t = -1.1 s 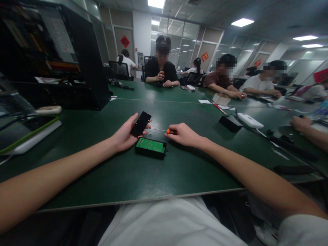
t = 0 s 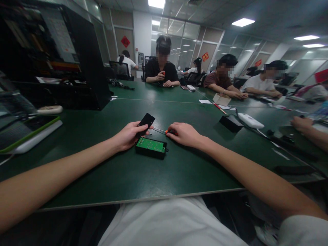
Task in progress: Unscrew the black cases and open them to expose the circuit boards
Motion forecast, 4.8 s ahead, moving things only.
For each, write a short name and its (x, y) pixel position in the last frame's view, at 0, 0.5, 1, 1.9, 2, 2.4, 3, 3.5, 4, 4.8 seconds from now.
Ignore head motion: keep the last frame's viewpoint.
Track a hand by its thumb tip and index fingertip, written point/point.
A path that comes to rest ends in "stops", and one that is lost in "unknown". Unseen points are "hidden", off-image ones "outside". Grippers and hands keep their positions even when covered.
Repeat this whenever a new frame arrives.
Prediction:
black case lid: (145, 124) (149, 127) (152, 127) (154, 127) (154, 126) (154, 126) (155, 127) (158, 127) (157, 125) (150, 121)
left hand: (150, 126)/(153, 126) (155, 131)/(156, 130) (154, 132)/(158, 132) (152, 130)/(160, 127) (151, 130)/(160, 127) (153, 130)/(161, 126) (152, 130)/(161, 127) (151, 132)/(165, 121) (153, 133)/(160, 121) (147, 121)/(149, 118)
right hand: (167, 135)/(169, 133) (160, 131)/(162, 132) (157, 130)/(156, 133) (158, 130)/(158, 130) (158, 130)/(157, 130) (158, 130)/(160, 131) (158, 130)/(156, 133) (152, 135)/(150, 136) (156, 130)/(155, 133) (148, 161)/(144, 141)

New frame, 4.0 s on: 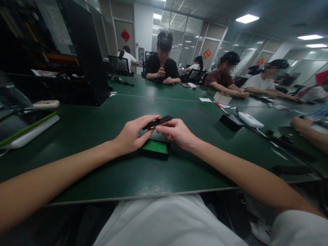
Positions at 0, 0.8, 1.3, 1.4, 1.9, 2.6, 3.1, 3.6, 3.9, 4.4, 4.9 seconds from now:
black case with circuit board: (155, 149) (151, 148) (230, 130) (240, 128) (253, 141) (256, 143) (257, 145) stops
black case lid: (157, 122) (150, 117) (159, 127) (161, 128) (164, 130) (202, 120) (262, 136) stops
left hand: (153, 130)/(161, 118) (147, 118)/(149, 114) (156, 125)/(157, 123) (157, 126)/(160, 124) (160, 131)/(162, 125) (162, 136)/(164, 128) (162, 137)/(165, 136) (162, 139)/(165, 139) (162, 140)/(165, 140) stops
right hand: (156, 127)/(155, 130) (147, 159)/(143, 138) (226, 136)/(227, 124) (245, 136)/(249, 127) (242, 132)/(247, 123) (208, 127)/(199, 119) (263, 141)/(262, 137) (260, 140)/(258, 136) (257, 144)/(253, 132) (256, 140)/(252, 132) (245, 129)/(248, 132)

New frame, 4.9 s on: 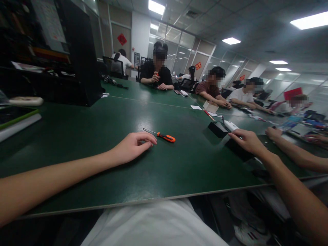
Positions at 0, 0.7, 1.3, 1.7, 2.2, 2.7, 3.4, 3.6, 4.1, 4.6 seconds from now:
orange and black screwdriver: (160, 135) (160, 135) (160, 135) (161, 136) (161, 136) (170, 120) (166, 117) (166, 118) stops
black case with circuit board: (217, 131) (217, 131) (212, 130) (167, 142) (149, 147) stops
black case lid: (219, 126) (219, 126) (214, 126) (167, 135) (149, 141) stops
left hand: (153, 144)/(156, 146) (153, 143)/(156, 146) (152, 140)/(155, 141) (142, 123)/(149, 125) (142, 135)/(150, 130) (156, 144)/(155, 138) stops
right hand: (229, 135)/(231, 139) (240, 127)/(238, 135) (210, 128)/(217, 128) (171, 143)/(176, 139) (156, 135)/(160, 131) (170, 116)/(171, 115) (169, 109)/(171, 106) (168, 111)/(169, 107) (168, 115)/(164, 114) (165, 115)/(159, 114)

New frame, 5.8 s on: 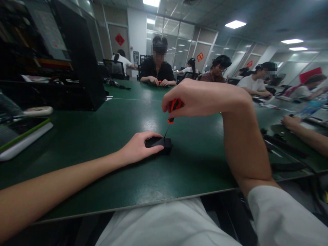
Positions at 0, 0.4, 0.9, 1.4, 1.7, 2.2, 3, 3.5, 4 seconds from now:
orange and black screwdriver: (171, 119) (162, 124) (163, 125) (160, 124) (164, 126) (165, 125) (157, 126) (164, 128) (159, 119)
left hand: (163, 147)/(163, 138) (164, 148)/(163, 140) (164, 147)/(163, 139) (165, 145)/(163, 139) (164, 148)/(163, 139) (164, 143)/(163, 139) (163, 148)/(163, 139) (163, 148)/(163, 139) (157, 137)/(161, 139)
right hand: (171, 115)/(166, 114) (165, 119)/(160, 120) (165, 120)/(160, 122) (163, 122)/(160, 123) (166, 123)/(163, 124) (165, 121)/(161, 123) (157, 121)/(147, 117) (153, 125)/(148, 120) (154, 123)/(142, 115)

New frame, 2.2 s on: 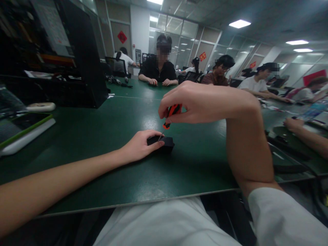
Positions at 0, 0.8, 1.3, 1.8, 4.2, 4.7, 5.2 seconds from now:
orange and black screwdriver: (168, 124) (160, 124) (166, 127) (162, 117) (157, 126) (177, 132) (195, 138)
left hand: (166, 142)/(165, 138) (165, 146)/(165, 138) (165, 147)/(164, 138) (159, 136)/(163, 138) (162, 135)/(158, 136) (165, 144)/(166, 138) (166, 147)/(166, 139)
right hand: (168, 120)/(164, 122) (160, 119)/(150, 115) (156, 123)/(150, 119) (157, 121)/(145, 113) unknown

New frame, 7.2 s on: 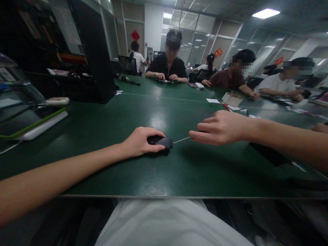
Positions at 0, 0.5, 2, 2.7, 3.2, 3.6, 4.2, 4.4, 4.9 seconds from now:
orange and black screwdriver: (190, 137) (187, 145) (170, 134) (168, 134) (176, 133) (175, 131) (171, 132) (164, 132) (164, 132)
black case with circuit board: (160, 148) (159, 148) (158, 146) (156, 146) (157, 145) (157, 143) (157, 143) (154, 142) (212, 107)
black case lid: (160, 141) (159, 141) (158, 138) (156, 138) (157, 138) (160, 128) (143, 121) (143, 122) (143, 123)
left hand: (164, 147)/(164, 139) (164, 147)/(165, 139) (161, 146)/(164, 135) (156, 146)/(158, 135) (156, 145)/(158, 135) (156, 130)/(158, 128) (140, 122)/(147, 120) (141, 124)/(148, 118) (141, 124)/(142, 118)
right hand: (195, 138)/(193, 137) (189, 151)/(185, 150) (174, 140)/(166, 136) (172, 139)/(163, 135) (176, 135)/(171, 132) (173, 136)/(172, 129) (172, 132)/(171, 130) (155, 145)/(154, 131) (211, 109)/(212, 101)

